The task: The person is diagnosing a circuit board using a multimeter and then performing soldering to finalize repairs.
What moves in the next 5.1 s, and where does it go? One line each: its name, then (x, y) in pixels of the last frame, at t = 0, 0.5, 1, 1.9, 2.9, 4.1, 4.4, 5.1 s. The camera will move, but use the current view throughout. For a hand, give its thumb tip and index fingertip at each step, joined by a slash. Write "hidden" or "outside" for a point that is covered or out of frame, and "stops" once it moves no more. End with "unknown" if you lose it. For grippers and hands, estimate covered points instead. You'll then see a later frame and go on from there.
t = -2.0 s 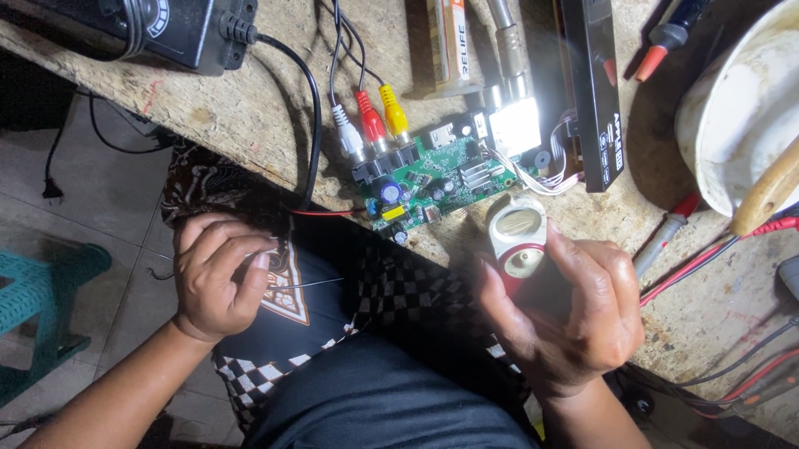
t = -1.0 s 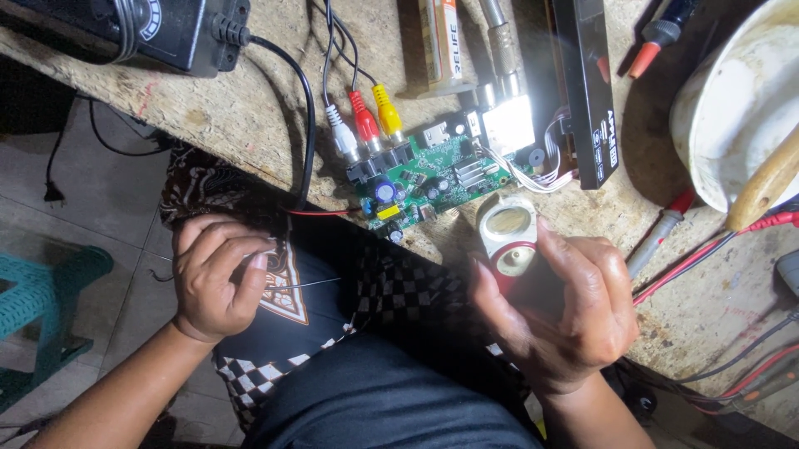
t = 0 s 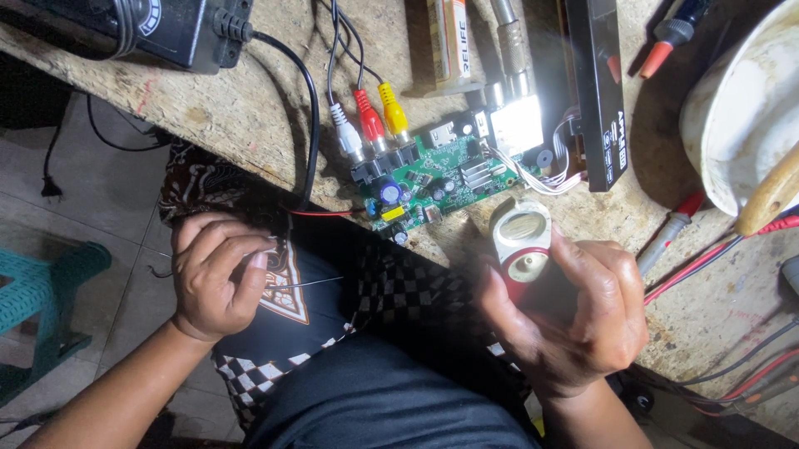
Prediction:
red and white pocket magnifier: (523, 249) (525, 248) (525, 248) (522, 249) (512, 248) (575, 257) (757, 365) (694, 312)
black test lead: (300, 284) (300, 284) (300, 284) (300, 283) (300, 283) (301, 286) (294, 278) (323, 297)
left hand: (258, 253)/(272, 244) (257, 254)/(271, 245) (258, 253)/(272, 245) (258, 254)/(272, 244) (259, 253)/(272, 245) (178, 277)/(145, 260) (144, 302)/(127, 278) (253, 271)/(237, 239)
right hand: (489, 258)/(558, 244) (492, 258)/(558, 242) (491, 257)/(562, 241) (488, 257)/(558, 240) (482, 260)/(547, 238) (540, 269)/(600, 243) (681, 380)/(741, 345) (632, 403)/(654, 400)

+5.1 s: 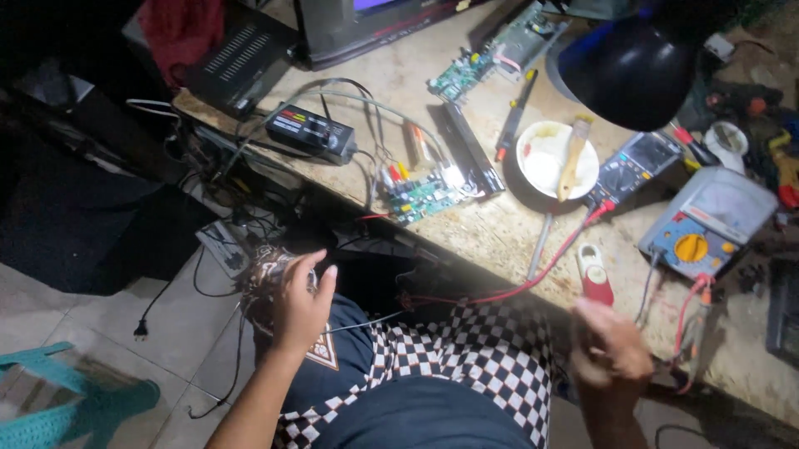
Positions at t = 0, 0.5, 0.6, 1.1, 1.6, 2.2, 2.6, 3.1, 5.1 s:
left hand: (330, 270)/(323, 255) (357, 235)/(347, 239) (351, 234)/(341, 238) (369, 236)/(352, 229) (438, 305)/(427, 278) (581, 436)/(598, 420) outside/(610, 443) outside/(613, 446) (438, 300)/(441, 294)
right hand: (565, 319)/(573, 308) (598, 417)/(590, 422) (630, 433)/(620, 431) (606, 419)/(615, 406) (614, 414)/(621, 400) (656, 418)/(675, 405) (677, 437)/(666, 425) (642, 394)/(635, 392) (692, 448)/(655, 447)

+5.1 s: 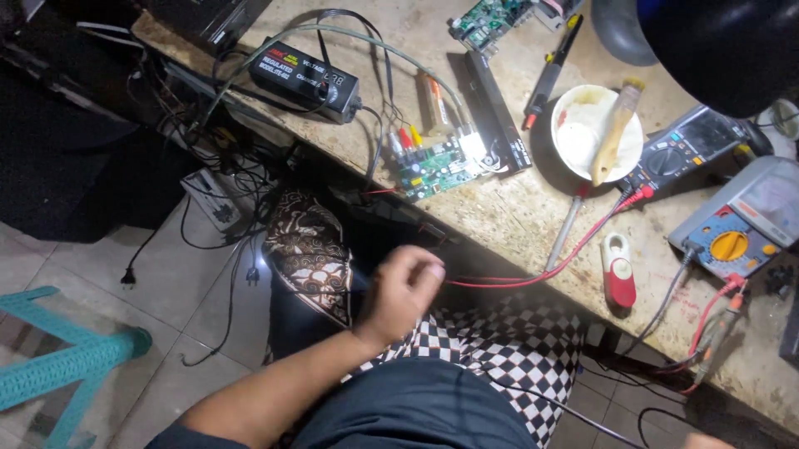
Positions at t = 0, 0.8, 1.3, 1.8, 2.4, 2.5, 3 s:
black cable with barrel plug: (599, 427) (475, 338) (459, 266) (394, 265) (401, 271) (403, 270) (368, 261)
short red power wire: (378, 192) (378, 192) (370, 197) (349, 200) (358, 204) (360, 202) (361, 196)
left hand: (433, 270)/(437, 263) (353, 220)/(370, 202) (342, 214)/(340, 212) (375, 255)/(381, 243) (395, 267)/(398, 256) (396, 266)/(399, 255) (361, 246)/(355, 227)
right hand: (692, 448)/(654, 445) (426, 330)/(410, 323) (455, 291)/(436, 264) (400, 278)/(404, 272) (401, 277)/(406, 281) (404, 276)/(409, 283) (490, 274)/(499, 259)

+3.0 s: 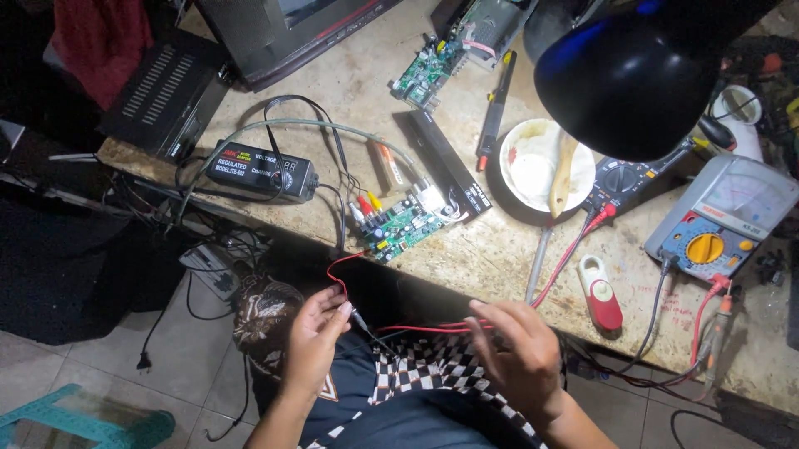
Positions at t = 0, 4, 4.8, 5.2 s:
short red power wire: (331, 271) (357, 281) stops
left hand: (348, 308)/(340, 288) (308, 267)/(280, 267) (309, 263)/(280, 248) (312, 262)/(294, 250)
right hand: (469, 323)/(475, 307) (791, 217)/outside (628, 298)/(626, 293) (632, 301)/(630, 298)

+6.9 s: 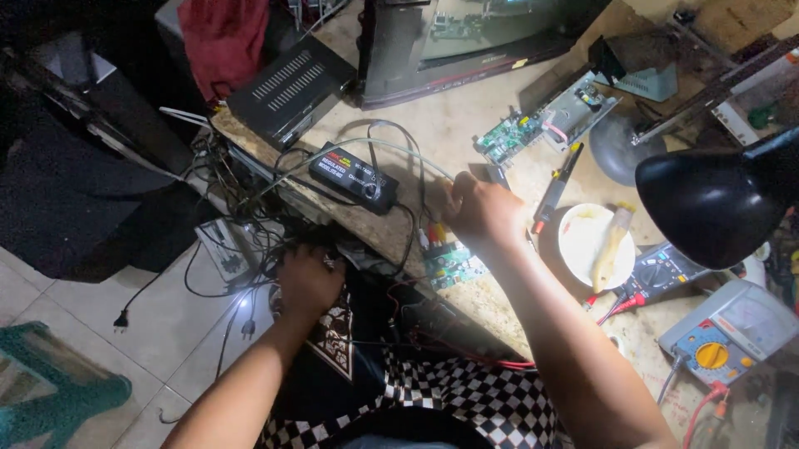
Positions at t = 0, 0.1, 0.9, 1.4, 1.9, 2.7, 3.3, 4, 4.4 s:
white and orange flux tube: (530, 268) (543, 279) (656, 373) (642, 359) (644, 368) stops
black digital multimeter: (657, 272) (657, 272) (657, 272) (657, 272) (657, 272) (657, 272) (657, 272) (674, 245) (692, 201)
left hand: (341, 262)/(328, 255) (341, 263)/(328, 255) (418, 301)/(402, 275) (430, 296)/(424, 234) (418, 281)/(428, 243) (442, 331)/(436, 297) (618, 294)/(619, 246) (460, 371)/(463, 348) (428, 378)/(428, 351)
right hand: (444, 213)/(457, 205) (440, 207)/(453, 200) (653, 387)/(665, 391) (644, 371)/(660, 370) (521, 372)/(540, 363) (625, 383)/(625, 380) (703, 284)/(731, 253) (728, 229)/(702, 236) (741, 183)/(715, 195)

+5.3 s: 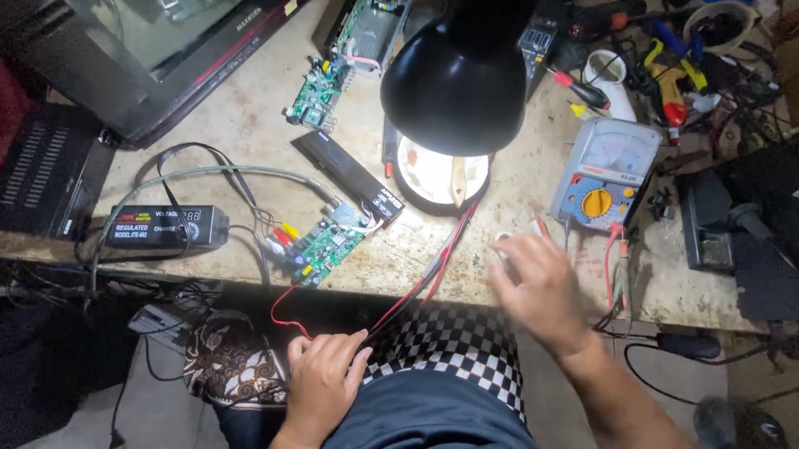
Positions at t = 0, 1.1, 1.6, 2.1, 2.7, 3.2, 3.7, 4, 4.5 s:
red and grey test probe with red lead: (441, 256) (441, 256) (441, 256) (433, 258) (432, 337) (415, 392) (479, 369) (478, 356) (360, 380)
black test lead: hidden (384, 328) (397, 331) (397, 324) (400, 309) (371, 325) (371, 325) (352, 343) (325, 362)
left hand: (368, 350)/(365, 335) (386, 349)/(379, 318) (398, 352)/(394, 327) (391, 344)/(393, 318) (425, 370)/(428, 334) (419, 384)/(429, 370) (349, 399)/(331, 374) (267, 410)/(269, 396) (279, 417)/(283, 400)
right hand: (490, 262)/(489, 247) (468, 322)/(467, 332) (425, 344)/(410, 330) (399, 369)/(396, 356) outside/(502, 443) (471, 418)/(476, 408) (451, 367)/(440, 353) (439, 350)/(426, 336) (349, 376)/(341, 368)

